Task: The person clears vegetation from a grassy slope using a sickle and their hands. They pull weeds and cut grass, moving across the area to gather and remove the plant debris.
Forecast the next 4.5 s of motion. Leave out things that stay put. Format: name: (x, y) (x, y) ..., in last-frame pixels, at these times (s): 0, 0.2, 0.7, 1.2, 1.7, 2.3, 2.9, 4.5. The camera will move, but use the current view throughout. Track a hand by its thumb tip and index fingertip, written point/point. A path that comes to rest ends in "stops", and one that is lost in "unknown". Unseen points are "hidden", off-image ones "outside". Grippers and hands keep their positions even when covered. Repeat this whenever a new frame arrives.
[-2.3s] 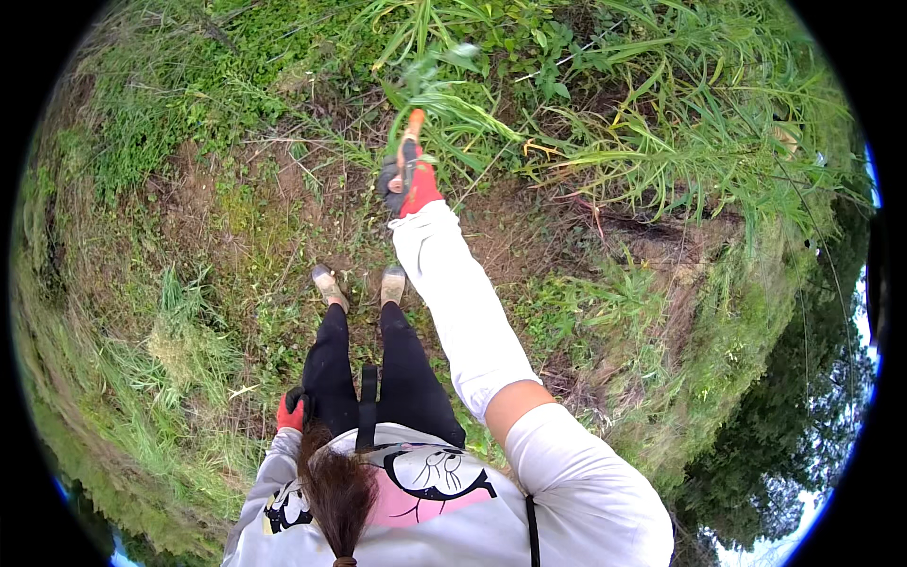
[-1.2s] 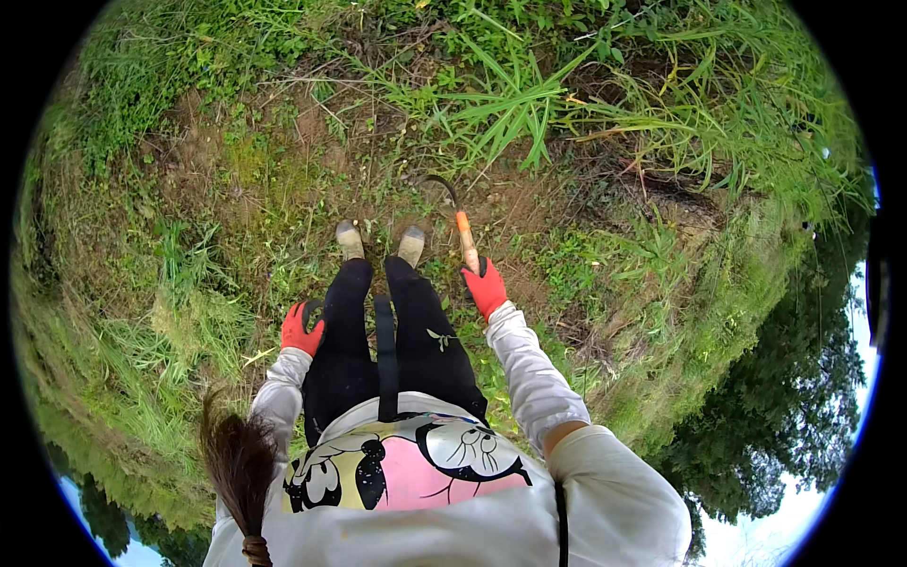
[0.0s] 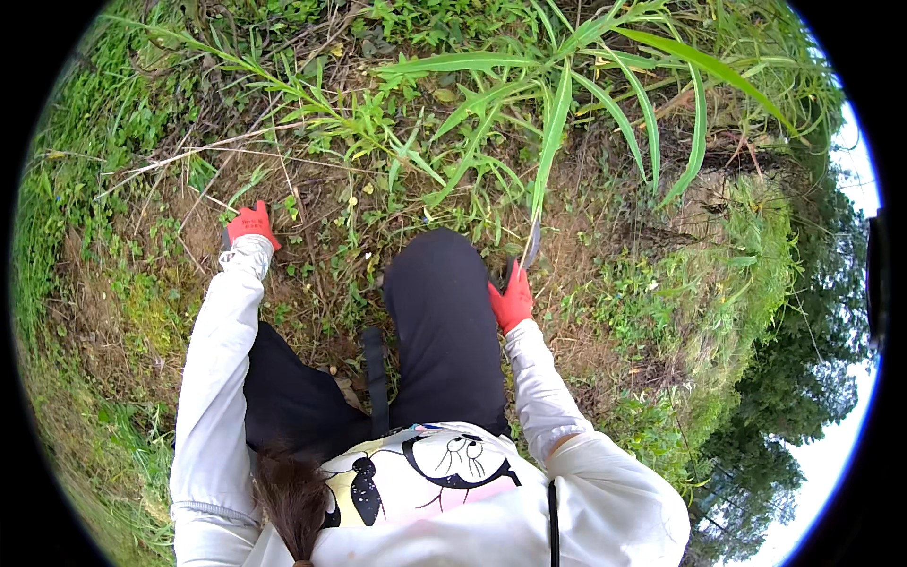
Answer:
tall green weeds with long leaves: (556, 79) (556, 79) (556, 79) (556, 79) (534, 76) (497, 15) (329, 148) (166, 193)
left hand: (276, 248)/(256, 202) (275, 250)/(256, 203) (270, 251)/(250, 200) (273, 251)/(252, 205) (268, 257)/(245, 213) (280, 252)/(258, 208) (279, 255)/(259, 210) (284, 226)/(271, 214)
right hand: (490, 287)/(515, 263) (466, 236)/(508, 205) (485, 214)/(478, 219) (441, 181)/(475, 147) (441, 232)/(443, 233) (467, 98)/(480, 101) (392, 180)/(405, 171) (299, 186)/(299, 126)

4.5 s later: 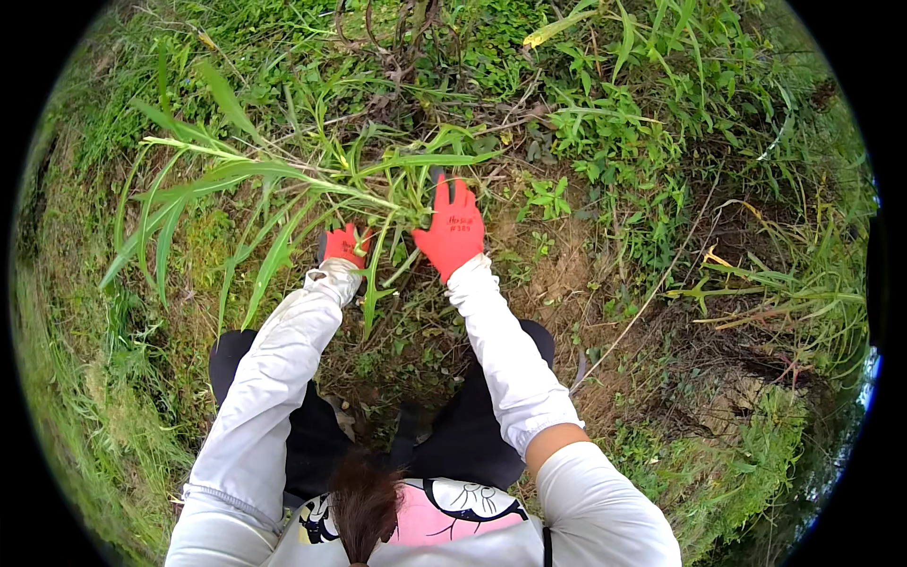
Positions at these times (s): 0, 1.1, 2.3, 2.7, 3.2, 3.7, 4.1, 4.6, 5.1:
sickle with orange and wood handle: (578, 377) (578, 377) (578, 377) (578, 377) (543, 415) (588, 435) (618, 382) (571, 328) (502, 212)
tall green weeds with long leaves: (305, 179) (412, 223) hidden hidden hidden hidden hidden hidden hidden
bunch of dry brown stems: (372, 162) (372, 162) (372, 162) (372, 162) (372, 162) (372, 162) (372, 162) (470, 98) (447, 111)
left hand: (368, 255)/(362, 236) (385, 317)/(382, 304) (75, 325)/(70, 357) (149, 395)/(144, 411) (252, 379)/(230, 370) (408, 353)/(400, 339) (488, 176)/(507, 110) (464, 118)/(470, 87) (432, 123)/(440, 95)
right hand: (410, 235)/(438, 182) (403, 305)/(411, 296) (533, 351)/(540, 325) (552, 411)/(552, 409) (510, 410)/(513, 411) (564, 423)/(561, 427) (575, 400)/(572, 391) (539, 372)/(542, 362) (492, 245)/(490, 237)

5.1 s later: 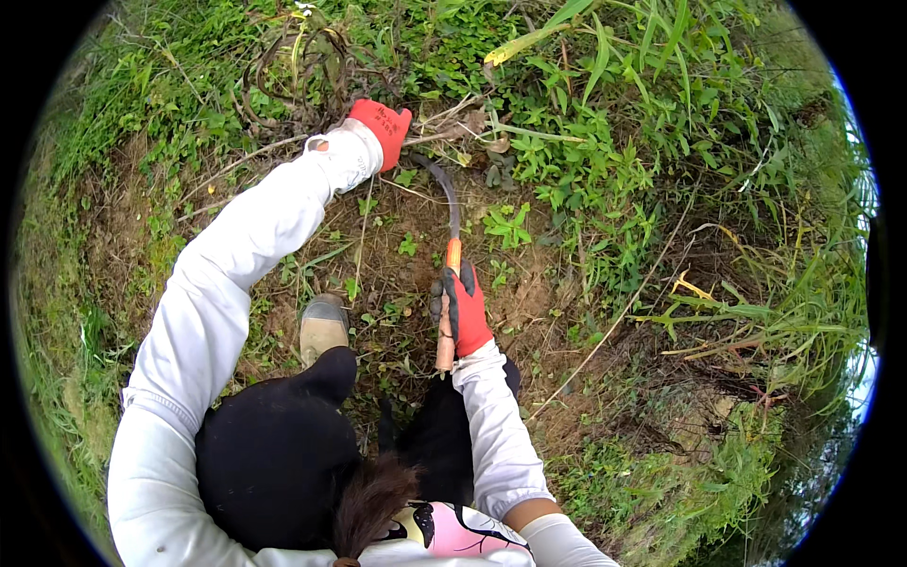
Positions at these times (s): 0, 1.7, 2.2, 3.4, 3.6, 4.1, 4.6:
sickle with orange and wood handle: (453, 249) (578, 260) (577, 242) (521, 389) (529, 392) (531, 392) (513, 373)
woody stalk with narrow green leaves: (595, 26) (595, 26) (595, 26) (383, 20) outside (672, 39) (655, 83)
handful of small weeds with a brown stick: (578, 248) (578, 248) (578, 248) (260, 211) (175, 267) hidden hidden
left hand: (387, 149)/(398, 117) (408, 270)/(454, 243) (557, 185)/(584, 191) (196, 246)/(186, 230) (171, 346)/(150, 329) (435, 77)/outside (632, 105)/(651, 73)
right hand: (448, 276)/(447, 267) (533, 262)/(530, 262) (529, 266)/(532, 263) (448, 381)/(461, 357) (454, 381)/(468, 358) (455, 375)/(465, 357) (450, 369)/(466, 352)

